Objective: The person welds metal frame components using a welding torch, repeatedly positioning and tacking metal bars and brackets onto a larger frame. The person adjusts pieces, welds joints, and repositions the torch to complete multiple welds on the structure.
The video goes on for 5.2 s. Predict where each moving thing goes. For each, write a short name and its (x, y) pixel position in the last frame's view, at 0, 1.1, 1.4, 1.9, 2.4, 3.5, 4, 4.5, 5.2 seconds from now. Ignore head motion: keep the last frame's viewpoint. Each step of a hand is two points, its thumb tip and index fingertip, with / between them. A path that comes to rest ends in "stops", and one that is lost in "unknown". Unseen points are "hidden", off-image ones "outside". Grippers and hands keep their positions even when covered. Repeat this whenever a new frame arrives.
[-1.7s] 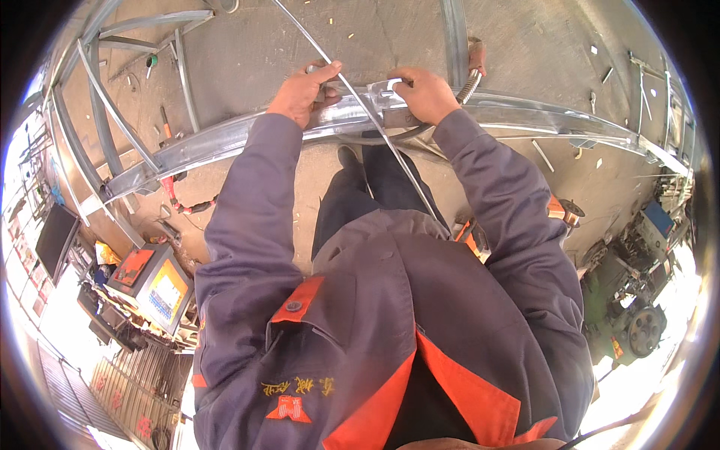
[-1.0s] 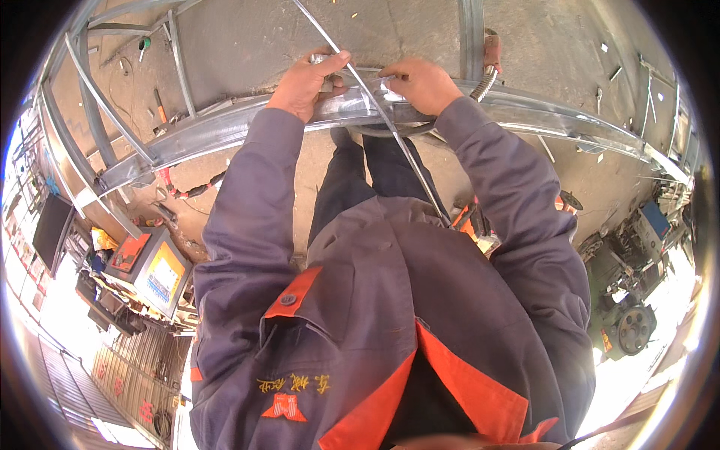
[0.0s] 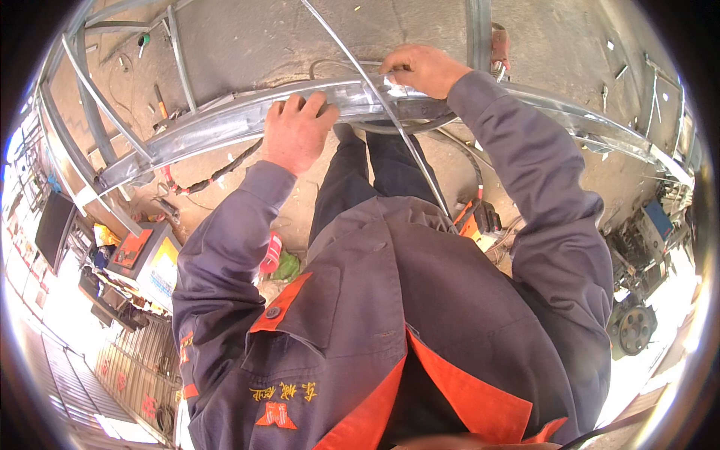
long thin metal strip: (353, 61) (353, 61) (353, 61) (353, 61) (353, 61) (353, 61) (353, 61) (347, 61) outside
small metal bracket: (395, 83) (393, 88) (392, 86) (393, 86) (391, 89) (390, 98) stops
left hand: (322, 121)/(329, 116) (361, 118)/(353, 91) (358, 116)/(356, 91) (356, 116)/(354, 94) (358, 116)/(355, 94) (355, 117)/(358, 101) (356, 117)/(357, 102) (350, 122)/(346, 107) (310, 143)/(300, 124)
right hand: (393, 78)/(385, 71) (413, 122)/(392, 72) (415, 116)/(401, 75) (419, 123)/(416, 99) (404, 116)/(390, 76) (409, 118)/(386, 83) (411, 118)/(389, 84) (404, 157)/(411, 128) (412, 151)/(415, 129)

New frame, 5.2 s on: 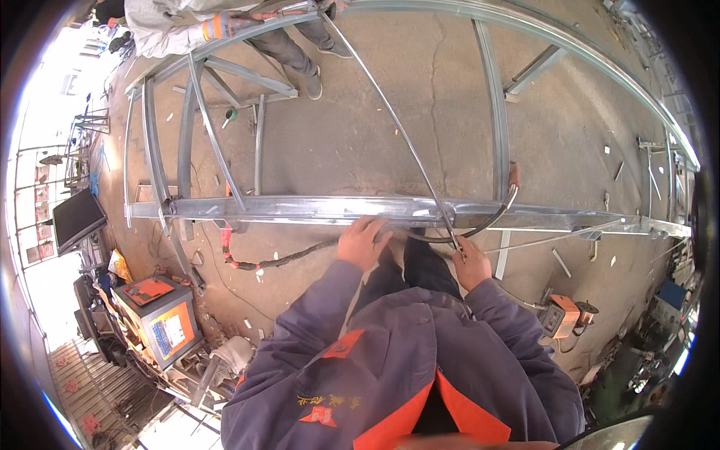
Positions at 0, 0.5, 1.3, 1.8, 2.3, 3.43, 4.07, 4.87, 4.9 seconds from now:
left hand: (388, 236)/(383, 221) (370, 282)/(368, 274) (403, 128)/(391, 119) stops
right hand: (455, 253)/(458, 238) (456, 249)/(458, 238) (456, 267)/(459, 255) stops

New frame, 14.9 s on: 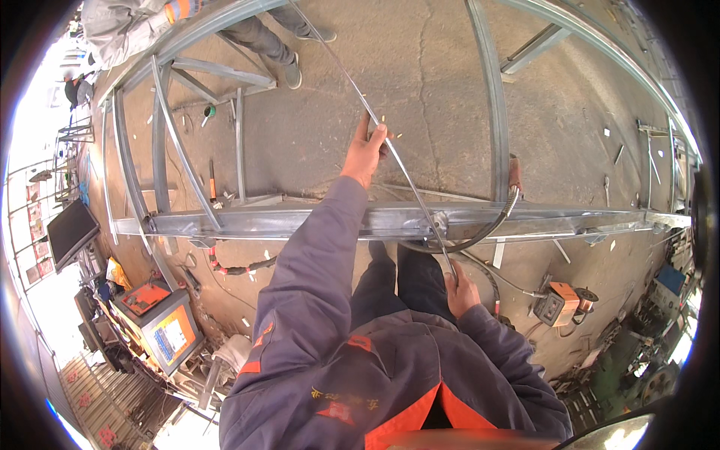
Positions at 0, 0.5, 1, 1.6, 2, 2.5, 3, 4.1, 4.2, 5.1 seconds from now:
long thin metal strip: (375, 118) (375, 120) (373, 120) (382, 137) (402, 171) (403, 173) (402, 171) (426, 211) stops
left hand: (384, 127)/(370, 113) (387, 125)/(373, 113) (387, 125)/(374, 113) (375, 125)/(358, 117) (337, 212)/(343, 207) (353, 302)/(358, 309) (343, 301)/(352, 309) (376, 277)/(373, 267) (378, 247)/(370, 234) (390, 177)/(387, 169)
right hand: (448, 276)/(451, 261) (449, 275)/(453, 261) (452, 276)/(457, 260) (450, 273)/(457, 256) (450, 268)/(457, 255) (453, 257)/(462, 246) (449, 255)/(462, 242) (475, 270)/(481, 253) (476, 264)/(483, 248) (503, 193)/(522, 189)

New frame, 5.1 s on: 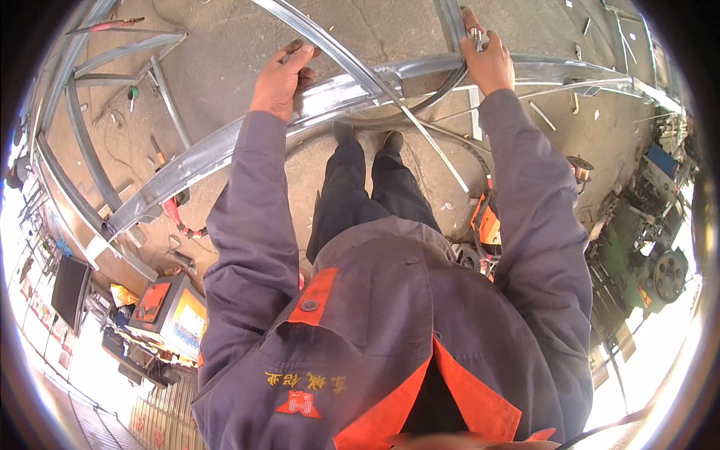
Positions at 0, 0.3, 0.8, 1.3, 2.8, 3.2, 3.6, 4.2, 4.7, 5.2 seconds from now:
long thin metal strip: (354, 58) (354, 58) (365, 67) (365, 67) (358, 66) (358, 68) (358, 69) (334, 46) (351, 62) (357, 66)
red-handled welding torch: (471, 25) (469, 22) (557, 70) (479, 139) (464, 179) (436, 188) (423, 189) (415, 191) stops
left hand: (309, 47)/(307, 45) (330, 86)/(308, 65) (344, 112)/(348, 67) (352, 105)/(361, 56) (361, 102)/(367, 64) (361, 101)/(367, 63) (363, 101)/(370, 63) (362, 97)/(362, 58) (359, 104)/(365, 62) (366, 103)/(368, 63)
right hand: (462, 39)/(484, 35) (465, 34)/(481, 26) (538, 114)/(549, 88) (467, 178)/(469, 164) (478, 197)/(447, 176) (442, 199)/(426, 192) (421, 206)/(416, 196) (409, 207)/(408, 196) (402, 209)/(407, 196) (404, 210)/(407, 197)

